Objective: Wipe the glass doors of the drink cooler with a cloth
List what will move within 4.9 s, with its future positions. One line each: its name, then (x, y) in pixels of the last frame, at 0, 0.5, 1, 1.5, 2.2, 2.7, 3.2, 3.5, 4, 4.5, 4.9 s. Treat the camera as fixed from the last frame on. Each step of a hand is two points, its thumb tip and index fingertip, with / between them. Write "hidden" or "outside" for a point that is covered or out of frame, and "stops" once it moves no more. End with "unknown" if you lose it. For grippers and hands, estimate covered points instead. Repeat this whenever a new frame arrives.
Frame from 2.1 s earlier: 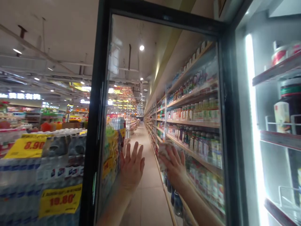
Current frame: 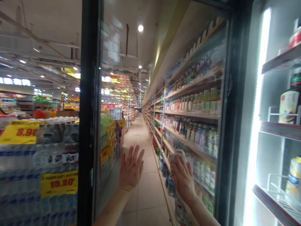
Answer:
small pale cloth: (178, 158) (203, 157) (206, 162) (187, 166) (213, 159) (196, 164) (190, 169) (189, 159) (203, 150) (168, 150) (183, 141)
right hand: (182, 169)/(180, 158) (193, 166)/(195, 155) (191, 171)/(193, 160) (184, 176)/(184, 166) (200, 165)/(207, 154) (183, 176)/(185, 164) (181, 182)/(179, 169) (181, 173)/(178, 162) (194, 162)/(194, 150) (171, 161)/(166, 152) (184, 152)/(182, 141)

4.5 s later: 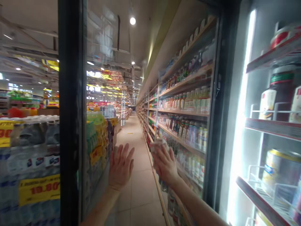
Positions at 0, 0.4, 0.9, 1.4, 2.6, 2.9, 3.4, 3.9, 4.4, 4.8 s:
small pale cloth: (159, 149) (173, 139) (180, 138) (202, 132) (199, 124) (172, 128) (198, 120) (186, 118) (190, 118) (181, 120)
left hand: (133, 159)/(134, 149) (131, 159)/(134, 149) (131, 159)/(134, 149) (133, 159)/(134, 150) (132, 160)/(134, 149) (129, 159)/(133, 149) (129, 159)/(133, 150) (134, 141)/(133, 128) (136, 137)/(132, 123) (136, 137)/(132, 123)
right hand: (162, 159)/(157, 151) (175, 150)/(172, 139) (182, 147)/(177, 138) (189, 140)/(193, 130) (185, 136)/(188, 125) (173, 138)/(171, 127) (184, 130)/(187, 120) (182, 128)/(183, 117) (186, 128)/(187, 118) (179, 130)/(178, 120)

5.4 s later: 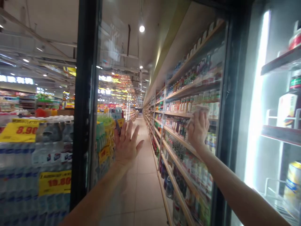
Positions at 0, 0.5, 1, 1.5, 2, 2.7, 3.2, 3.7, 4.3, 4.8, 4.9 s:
small pale cloth: (199, 114) (175, 123) (202, 116) (191, 112) (178, 113) (189, 109) (198, 104) (197, 100) (163, 105) (171, 102) (172, 107)
right hand: (189, 125)/(191, 114) (177, 132)/(176, 121) (194, 125)/(197, 114) (178, 126)/(181, 114) (168, 129)/(169, 116) (181, 121)/(184, 110) (182, 117)/(185, 106) (180, 111)/(185, 99) (160, 122)/(160, 107) (188, 117)/(196, 103) (190, 116)/(198, 103)

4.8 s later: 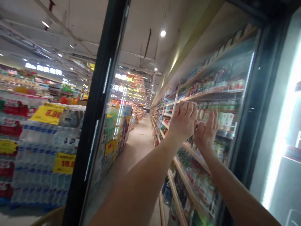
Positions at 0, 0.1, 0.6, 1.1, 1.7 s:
left hand: (196, 123)/(197, 110) (191, 128)/(194, 115) (179, 163)/(187, 151) (168, 135)/(171, 122) (172, 142)/(181, 131)
right hand: (202, 125)/(213, 112) (205, 125)/(215, 112) (197, 126)/(203, 113) (193, 125)/(199, 113) (191, 126)/(198, 114)

